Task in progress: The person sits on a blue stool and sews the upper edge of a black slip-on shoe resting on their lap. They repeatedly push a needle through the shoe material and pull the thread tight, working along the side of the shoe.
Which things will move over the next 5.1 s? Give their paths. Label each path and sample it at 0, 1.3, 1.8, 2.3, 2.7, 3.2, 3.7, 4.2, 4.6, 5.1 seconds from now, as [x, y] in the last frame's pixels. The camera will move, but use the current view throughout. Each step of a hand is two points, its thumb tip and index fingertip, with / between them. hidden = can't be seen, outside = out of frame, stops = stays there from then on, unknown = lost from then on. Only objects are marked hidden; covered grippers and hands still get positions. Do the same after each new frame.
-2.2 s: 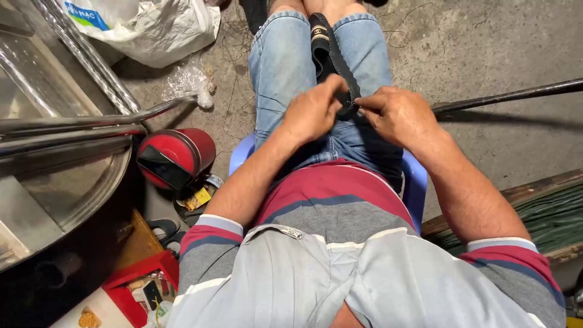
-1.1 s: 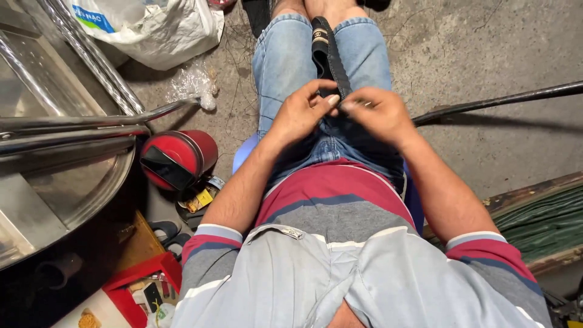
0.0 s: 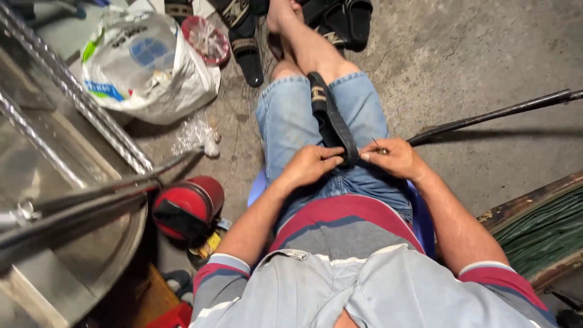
small stitching awl: [381, 149] [367, 135] [376, 122] [357, 152] [355, 156] [354, 153] [355, 152] [355, 154] [380, 151] [377, 150]
left hand: [341, 160]/[345, 151] [339, 144]/[328, 116] [316, 160]/[317, 145] [318, 164]/[321, 151] [341, 160]/[338, 158] [346, 156]/[346, 153] [327, 165]/[321, 166] [342, 159]/[352, 145] [334, 152]/[349, 141] [334, 164]/[335, 135]
right hand: [363, 156]/[360, 152] [347, 142]/[353, 143] [360, 131]/[355, 119] [362, 160]/[353, 149] [361, 159]/[351, 153] [362, 158]/[351, 152] [357, 157]/[349, 151] [358, 160]/[351, 150] [370, 160]/[364, 149] [359, 158]/[360, 155]

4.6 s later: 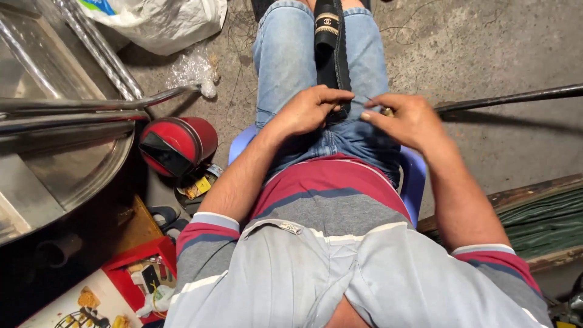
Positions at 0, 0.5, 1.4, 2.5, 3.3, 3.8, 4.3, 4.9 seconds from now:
small stitching awl: [384, 110] [382, 109] hidden [374, 103] [356, 107] [356, 106] [353, 109] [355, 114]
left hand: [333, 104]/[352, 94] [331, 118]/[337, 84] [323, 110]/[323, 105] [341, 116]/[345, 94] [339, 113]/[336, 107] [347, 111]/[349, 109] [344, 115]/[347, 111] [342, 110]/[347, 101]
right hand: [370, 119]/[367, 106] [360, 116]/[361, 113] [577, 58]/outside [358, 107]/[361, 111] [362, 111]/[350, 102] [363, 112]/[353, 106] [358, 114]/[353, 107] [359, 121]/[352, 111]

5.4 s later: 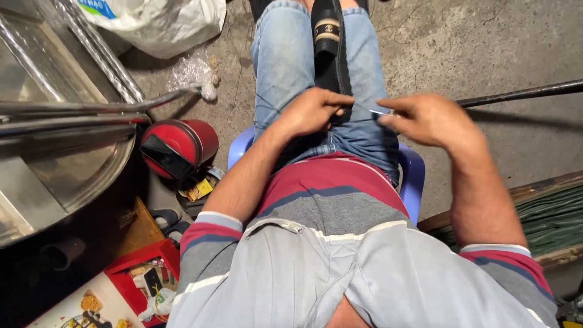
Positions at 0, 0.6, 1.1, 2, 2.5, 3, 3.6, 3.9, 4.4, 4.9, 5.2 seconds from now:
small stitching awl: [384, 114] [381, 102] [378, 108] [365, 106] [358, 105] [370, 108] [373, 96] [352, 107] [348, 111] [349, 115] [345, 122]
left hand: [338, 110]/[356, 100] [326, 123]/[336, 88] [325, 124]/[334, 94] [323, 98]/[326, 96] [317, 114]/[321, 116] [333, 116]/[338, 105] [185, 59]/[169, 50] [330, 116]/[332, 99] [339, 118]/[341, 114] [338, 124]/[341, 120] [321, 138]/[317, 134]
right hand: [392, 119]/[379, 103] [363, 109]/[363, 108] [361, 114]/[362, 107] [410, 71]/[408, 74] [348, 110]/[347, 100] [354, 113]/[349, 109] [372, 104]/[357, 95] [360, 116]/[348, 105] [359, 118]/[350, 115] [355, 122]/[349, 115] [351, 130]/[345, 123]

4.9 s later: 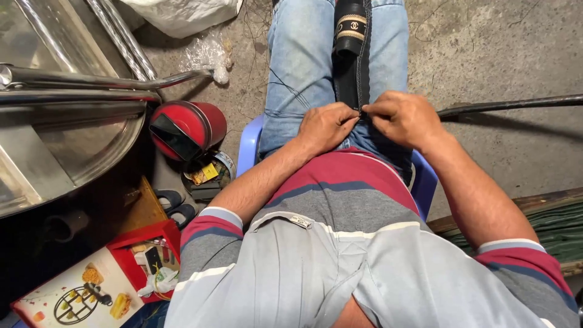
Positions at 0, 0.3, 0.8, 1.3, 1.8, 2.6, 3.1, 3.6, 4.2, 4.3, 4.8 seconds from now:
black slide sandal with gold-trimmed strap: [352, 55] [353, 65] [359, 67] [356, 69] [355, 67] [356, 64] [355, 65] [358, 64] [357, 61] stops
small stitching awl: [366, 112] [362, 119] [370, 121] [404, 118] [372, 118] [382, 116] [390, 114] [391, 116] [376, 117] [374, 116] [369, 116]
black sewing thread: [293, 93] [289, 95] [290, 104] hidden hidden hidden hidden hidden hidden [290, 95] [292, 100]
left hand: [355, 120]/[358, 117] [337, 133]/[332, 128] [347, 120]/[355, 107] [350, 116]/[369, 102] [347, 122]/[350, 96] [336, 122]/[337, 127] [343, 100]/[352, 88] [362, 128]/[369, 114] [355, 123]/[354, 107] [357, 123]/[354, 114] [357, 123]/[360, 119]
right hand: [372, 120]/[366, 112] [367, 127]/[361, 119] [372, 126]/[365, 117] [386, 125]/[385, 117] [369, 122]/[360, 115] [373, 118]/[370, 110] [373, 116]/[370, 112] [378, 119]/[376, 113] [380, 123]/[368, 113] [382, 124]/[368, 113] [376, 122]/[372, 117]

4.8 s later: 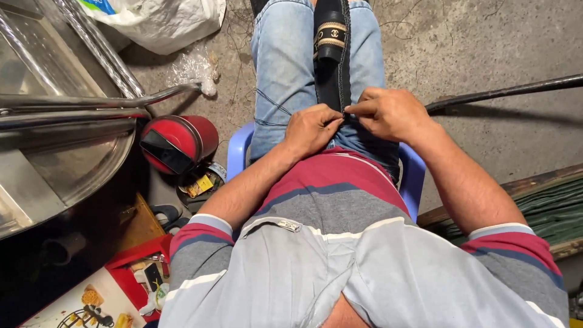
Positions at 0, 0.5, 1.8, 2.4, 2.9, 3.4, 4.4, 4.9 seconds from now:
small stitching awl: [352, 114] [352, 115] [355, 113] [381, 107] [352, 110] [553, 61] [368, 111] [359, 102]
black sewing thread: [275, 104] hidden [272, 109] [354, 111] hidden hidden hidden hidden
left hand: [340, 122]/[343, 118] [334, 121]/[336, 119] [335, 119]/[344, 102] [330, 118]/[344, 97] [324, 123]/[326, 85] [323, 118]/[327, 111] [324, 120]/[329, 105] [206, 61]/[196, 54]
right hand: [359, 120]/[354, 114] [354, 119]/[347, 112] [353, 120]/[347, 111] [366, 111]/[365, 104] [344, 119]/[335, 111] [578, 31]/[575, 24] [355, 118]/[354, 113] [368, 110]/[352, 100]

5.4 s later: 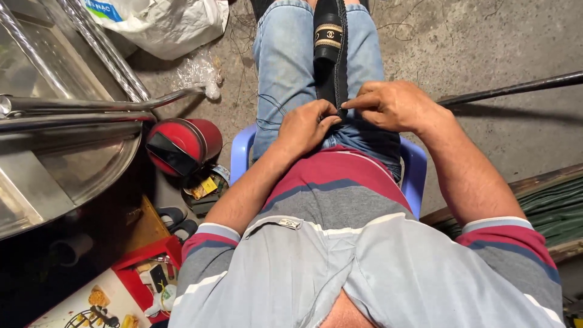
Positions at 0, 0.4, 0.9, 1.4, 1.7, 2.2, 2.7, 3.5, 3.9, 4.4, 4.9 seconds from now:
black slide sandal with gold-trimmed strap: [331, 60] [331, 59] [335, 53] [326, 66] [338, 68] [315, 67] [319, 66] [317, 64] [317, 60] [330, 60] [334, 62]
small stitching awl: [352, 108] [348, 110] [351, 107] [339, 130] [340, 136] hidden hidden hidden hidden hidden hidden
left hand: [337, 119]/[334, 112] [340, 119]/[341, 115] [344, 117]/[345, 113] [335, 137]/[337, 134] [337, 144]/[338, 143] [333, 140]/[332, 137] [318, 149]/[317, 146] [323, 124]/[321, 123] [315, 110]/[313, 111] [315, 114]/[314, 114] [311, 141]/[312, 138]
right hand: [362, 113]/[346, 106] [359, 118]/[351, 116] [356, 114]/[349, 107] [346, 138]/[337, 128] [346, 146]/[336, 133] [340, 142]/[332, 129] [342, 135]/[336, 130] [347, 130]/[343, 125] [351, 124]/[345, 117] [346, 127]/[342, 125] [347, 125]/[346, 125]

